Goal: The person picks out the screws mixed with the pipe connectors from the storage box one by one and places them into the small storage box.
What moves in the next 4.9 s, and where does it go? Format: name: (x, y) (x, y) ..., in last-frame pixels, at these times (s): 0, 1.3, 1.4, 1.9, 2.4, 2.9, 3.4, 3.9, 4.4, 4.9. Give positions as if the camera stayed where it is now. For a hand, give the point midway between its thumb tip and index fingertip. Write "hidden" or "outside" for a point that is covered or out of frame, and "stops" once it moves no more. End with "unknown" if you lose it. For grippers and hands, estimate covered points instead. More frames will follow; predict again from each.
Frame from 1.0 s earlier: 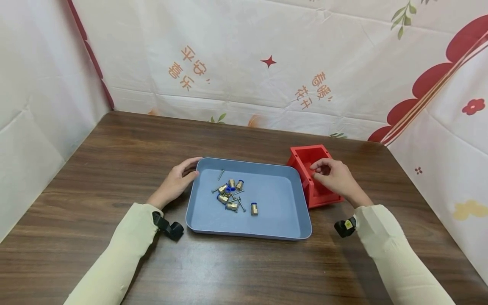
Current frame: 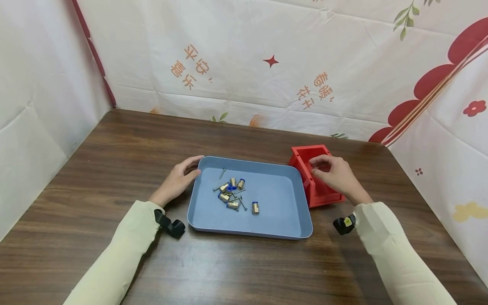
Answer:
right hand: (319, 168) (305, 158) (303, 158) (292, 161) (283, 165) (273, 173) (268, 177) (263, 181) (259, 185) (254, 187)

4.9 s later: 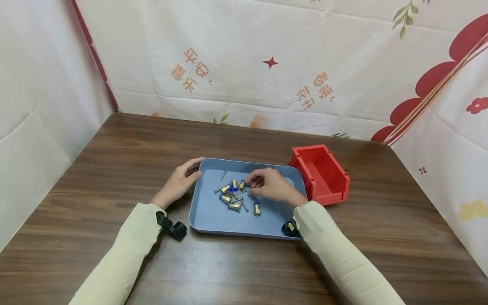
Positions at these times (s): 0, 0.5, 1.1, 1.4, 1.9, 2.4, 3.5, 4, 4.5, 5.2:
metal screw: (242, 192) (242, 192) (242, 192) (241, 191) (244, 191) (243, 189) (265, 177) (270, 173) (280, 169) (294, 167)
right hand: (255, 188) (250, 191) (248, 190) (250, 191) (252, 193) (254, 189) (276, 180) (280, 176) (290, 171) (307, 168)

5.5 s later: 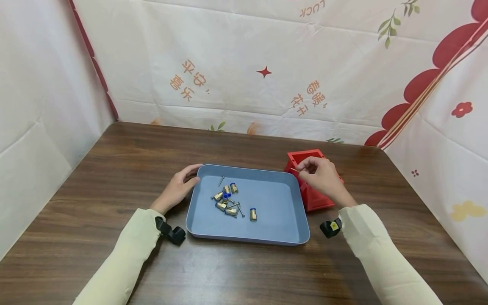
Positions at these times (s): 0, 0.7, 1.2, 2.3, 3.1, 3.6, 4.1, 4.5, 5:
metal screw: (295, 170) (309, 170) (315, 173) hidden hidden hidden hidden hidden hidden
right hand: (307, 172) (322, 174) (327, 175) (320, 178) (310, 168) (295, 164) (284, 163) (275, 164) (264, 168)

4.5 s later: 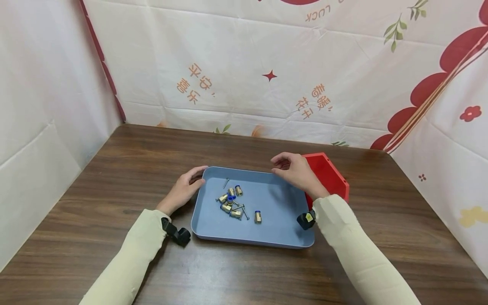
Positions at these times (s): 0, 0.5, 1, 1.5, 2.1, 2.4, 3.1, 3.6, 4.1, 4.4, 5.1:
metal screw: (226, 183) (226, 183) (226, 183) (226, 183) (226, 183) (226, 183) (230, 184) stops
right hand: (280, 167) (269, 170) (259, 174) (250, 177) (241, 180) (237, 180) (238, 185) (240, 189) (241, 190) (242, 190) (242, 186)

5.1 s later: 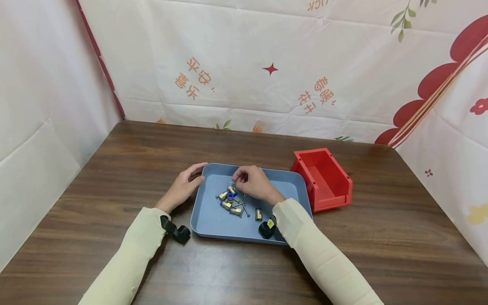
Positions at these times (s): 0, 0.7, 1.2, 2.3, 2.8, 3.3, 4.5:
metal screw: (233, 184) (241, 179) (252, 176) (285, 169) (299, 169) (312, 169) hidden
right hand: (242, 183) (251, 180) (263, 178) (297, 171) (313, 171) (325, 171) (330, 173)

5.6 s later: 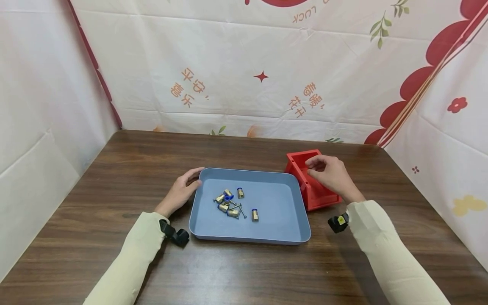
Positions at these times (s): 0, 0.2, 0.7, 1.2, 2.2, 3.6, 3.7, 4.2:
right hand: (315, 168) (310, 166) (299, 161) (281, 162) (260, 179) (245, 197) (243, 197) (240, 205)

